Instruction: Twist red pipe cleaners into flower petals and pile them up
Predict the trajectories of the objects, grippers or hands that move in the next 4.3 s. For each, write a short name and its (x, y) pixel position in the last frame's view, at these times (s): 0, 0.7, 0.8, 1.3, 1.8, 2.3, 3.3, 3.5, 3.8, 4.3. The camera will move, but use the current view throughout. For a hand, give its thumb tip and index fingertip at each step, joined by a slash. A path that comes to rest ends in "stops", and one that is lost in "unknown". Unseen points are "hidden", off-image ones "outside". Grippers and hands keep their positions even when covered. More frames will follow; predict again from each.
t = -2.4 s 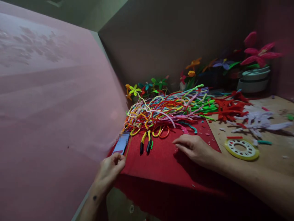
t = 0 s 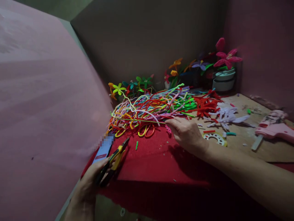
yellow and black pliers: hidden (157, 137) (159, 136) (162, 134) (160, 137) (153, 138) (150, 131) (149, 130) (152, 130) (161, 125)
thin green floral wire: (146, 121) (151, 119) (154, 121) (155, 114) (147, 115) (153, 115) (156, 119) (157, 119) (160, 119) (167, 110)
right hand: (171, 126)/(164, 125) (159, 145)/(159, 141) (161, 143)/(159, 141) (165, 137)/(159, 132) (166, 144)/(159, 138) (166, 124)/(168, 129) (171, 134)/(162, 132) (165, 149)/(160, 150) (164, 129)/(160, 127) (169, 112)/(170, 111)

